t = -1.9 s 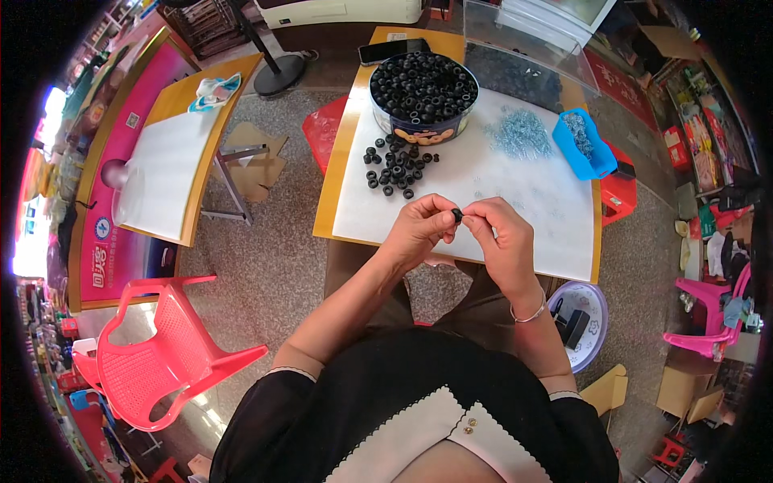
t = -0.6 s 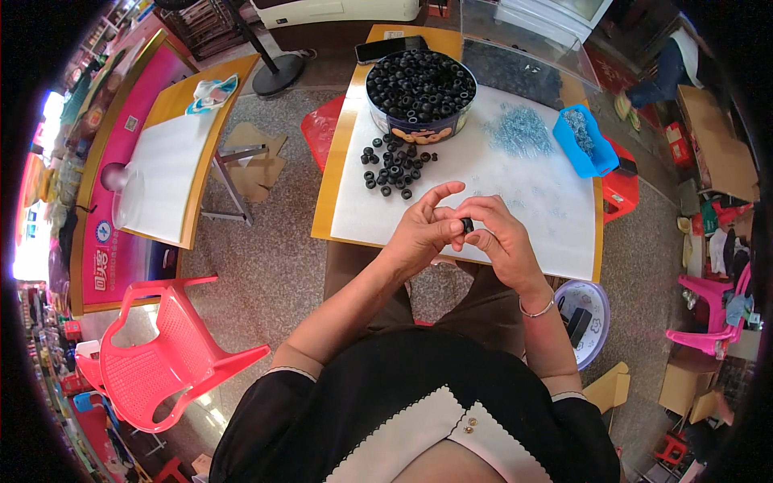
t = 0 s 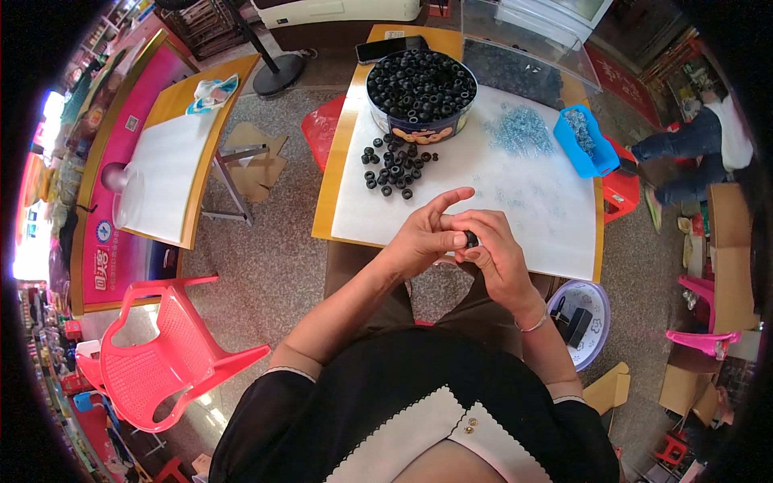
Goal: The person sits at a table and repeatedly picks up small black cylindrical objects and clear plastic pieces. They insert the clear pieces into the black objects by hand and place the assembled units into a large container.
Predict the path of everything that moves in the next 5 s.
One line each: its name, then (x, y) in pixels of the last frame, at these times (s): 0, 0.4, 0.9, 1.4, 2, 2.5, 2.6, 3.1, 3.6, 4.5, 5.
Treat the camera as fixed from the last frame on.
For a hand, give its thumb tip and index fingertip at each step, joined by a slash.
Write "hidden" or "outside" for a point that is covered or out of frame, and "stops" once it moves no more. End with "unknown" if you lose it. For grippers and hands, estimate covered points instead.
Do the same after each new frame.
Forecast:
black plastic ring: (425, 157) (425, 157) (425, 157) (425, 157) (425, 157) (435, 155) (443, 170) (454, 208) stops
left hand: (465, 236)/(467, 192) (469, 242)/(479, 201) (467, 222)/(471, 191) (460, 208)/(472, 201) (448, 215)/(457, 211) (437, 207)/(449, 205) (433, 200)/(446, 198) (440, 201)/(455, 203) (437, 208)/(444, 206) (439, 205)/(451, 203) (439, 204)/(450, 198)
right hand: (466, 250)/(463, 225) (473, 249)/(472, 230) (481, 235)/(472, 213) (559, 51)/(563, 46) (446, 158)/(445, 154) (441, 159)/(439, 152) (452, 174)/(446, 167) (466, 220)/(461, 200) (504, 236)/(506, 227) (470, 212)/(469, 205) (460, 209)/(459, 202)

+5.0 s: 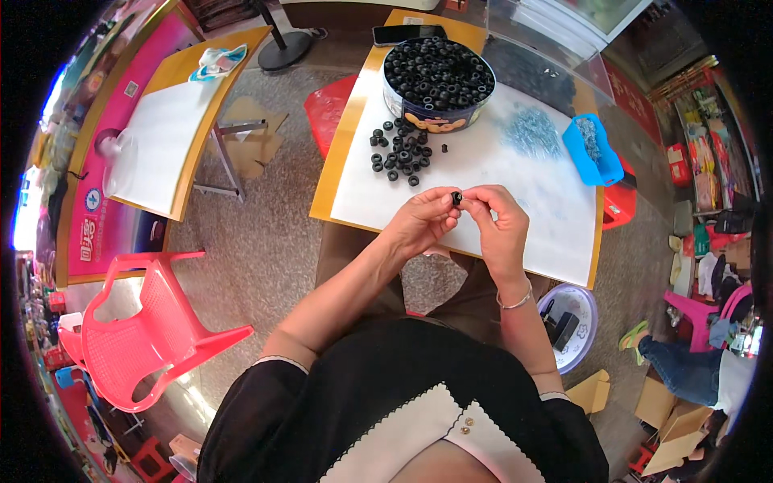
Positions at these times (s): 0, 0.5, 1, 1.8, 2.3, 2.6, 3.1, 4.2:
black plastic ring: (457, 198) (454, 195) (445, 188) (457, 195) (461, 200) (463, 209) (464, 215) (487, 216)
small black cylindrical insert: (444, 147) (444, 147) (447, 143) (464, 194) (464, 201) (466, 209) (467, 215) (488, 216)
left hand: (446, 194)/(457, 190) (445, 191)/(457, 188) (436, 185)/(447, 185) (447, 193)/(456, 189) (456, 199)/(460, 193) (457, 204)/(457, 175) (462, 214)/(458, 169) (474, 210)/(487, 190)
right hand: (469, 202)/(469, 194) (472, 186)/(470, 177) (449, 145)/(449, 138) (472, 195)/(467, 191) (469, 207)/(473, 200) (467, 220)/(461, 197) (464, 226)/(463, 207) (480, 226)/(481, 204)

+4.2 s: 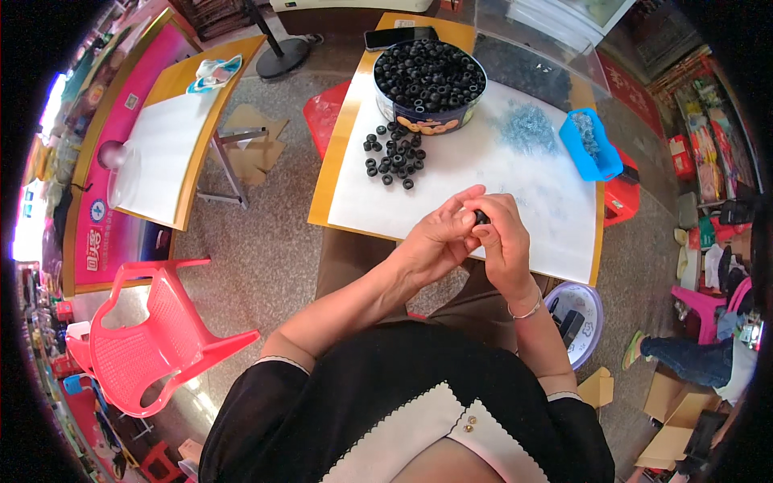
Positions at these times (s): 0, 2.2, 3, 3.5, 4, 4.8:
black plastic ring: hidden (450, 194) (466, 213) (451, 201) (449, 202) (458, 206)
left hand: (467, 212)/(482, 190) (443, 195)/(450, 189) (457, 209)/(464, 204) (445, 201)/(451, 194) (443, 199)/(451, 193) (451, 206)/(460, 200)
right hand: (474, 227)/(474, 205) (468, 211)/(466, 200) (477, 222)/(477, 208) (560, 245)/(562, 241) (545, 231)/(547, 227) (467, 210)/(463, 201)

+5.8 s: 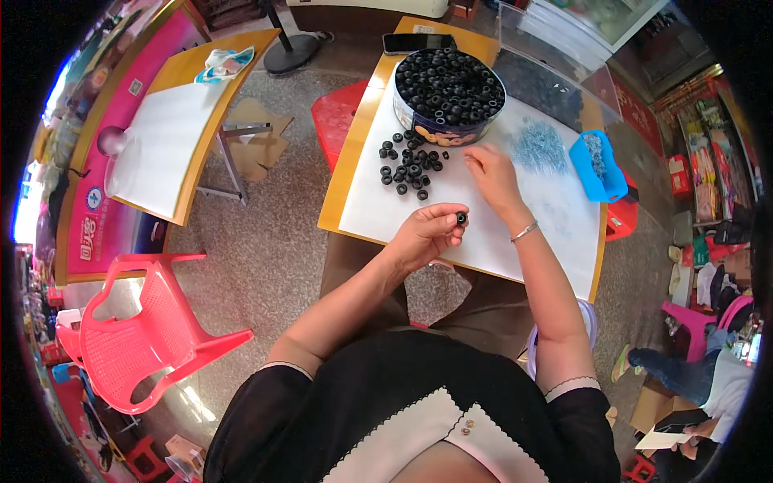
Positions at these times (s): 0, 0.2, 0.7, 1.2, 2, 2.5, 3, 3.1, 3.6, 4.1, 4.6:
black plastic ring: (461, 217) (460, 217) (460, 206) (463, 205) (473, 212) (474, 220) (477, 239) (478, 239) (480, 239) (497, 234) (518, 172)
small black cylindrical insert: (446, 155) (445, 153) (477, 192) (491, 208) (482, 215) (478, 222) (481, 239) (481, 239) (482, 239) (498, 234) (519, 173)
left hand: (453, 216)/(465, 209) (451, 214)/(464, 208) (452, 205)/(460, 199) (453, 204)/(462, 197) (466, 211)/(472, 204) (467, 223)/(472, 209) (474, 239)/(470, 183) (474, 240)/(471, 185) (476, 236)/(475, 202) (491, 229)/(493, 203) (473, 204)/(474, 193)
right hand: (469, 159)/(465, 152) (450, 158)/(447, 147) (487, 195)/(480, 184) (496, 210)/(491, 201) (491, 221)/(490, 212) (482, 232)/(484, 219) (480, 251)/(476, 228) (479, 251)/(477, 228) (483, 247)/(477, 225) (495, 240)/(490, 225) (523, 182)/(518, 168)

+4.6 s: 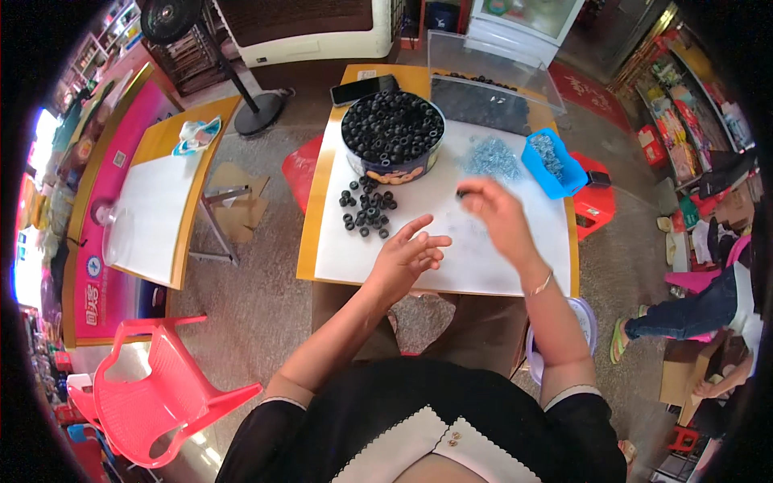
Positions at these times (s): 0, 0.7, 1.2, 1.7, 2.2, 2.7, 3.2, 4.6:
black plastic ring: (383, 233) (383, 233) (399, 233) (415, 250) (415, 251) (420, 265) (431, 259) (419, 239)
left hand: (427, 232)/(431, 222) (425, 279)/(433, 272) (385, 255)/(393, 251) (408, 252)/(411, 241) (405, 250)/(414, 242) (414, 264)/(420, 259) (425, 258)/(430, 252) (414, 239)/(425, 233)
right hand: (468, 201)/(461, 189) (408, 217)/(412, 213) (408, 236)/(404, 229) (427, 248)/(421, 256) (433, 252)/(428, 245) (473, 267)/(476, 258) (476, 254)/(479, 250) (447, 153)/(447, 157)

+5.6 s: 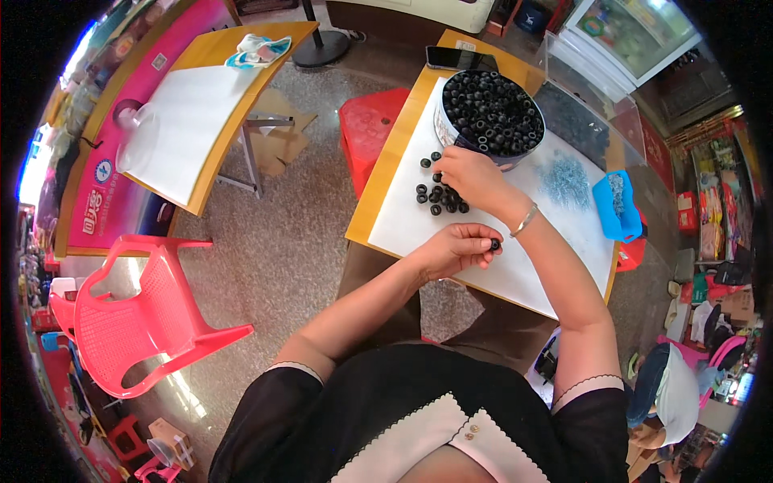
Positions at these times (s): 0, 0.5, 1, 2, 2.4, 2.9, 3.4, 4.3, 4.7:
black plastic ring: (494, 244) (492, 239) (490, 240) (483, 234) (502, 251) (506, 256) (506, 256) (501, 273) (501, 276)
small black cylindrical insert: hidden hidden hidden (529, 231) (530, 253) (514, 262) (509, 258) (503, 274) (503, 277)
left hand: (488, 240)/(499, 239) (485, 239)/(494, 236) (485, 238)/(495, 234) (477, 233)/(487, 227) (496, 248)/(505, 242) (501, 254)/(508, 249) (499, 255)/(504, 247) (497, 270)/(499, 233) (500, 273)/(502, 239)
right hand: (446, 176)/(441, 171) (545, 115)/(543, 111) (492, 118)/(495, 116) (536, 236)/(529, 218) (533, 258)/(532, 247) (519, 266)/(520, 256) (514, 269)/(517, 256) (507, 284)/(501, 262) (502, 288)/(503, 266)

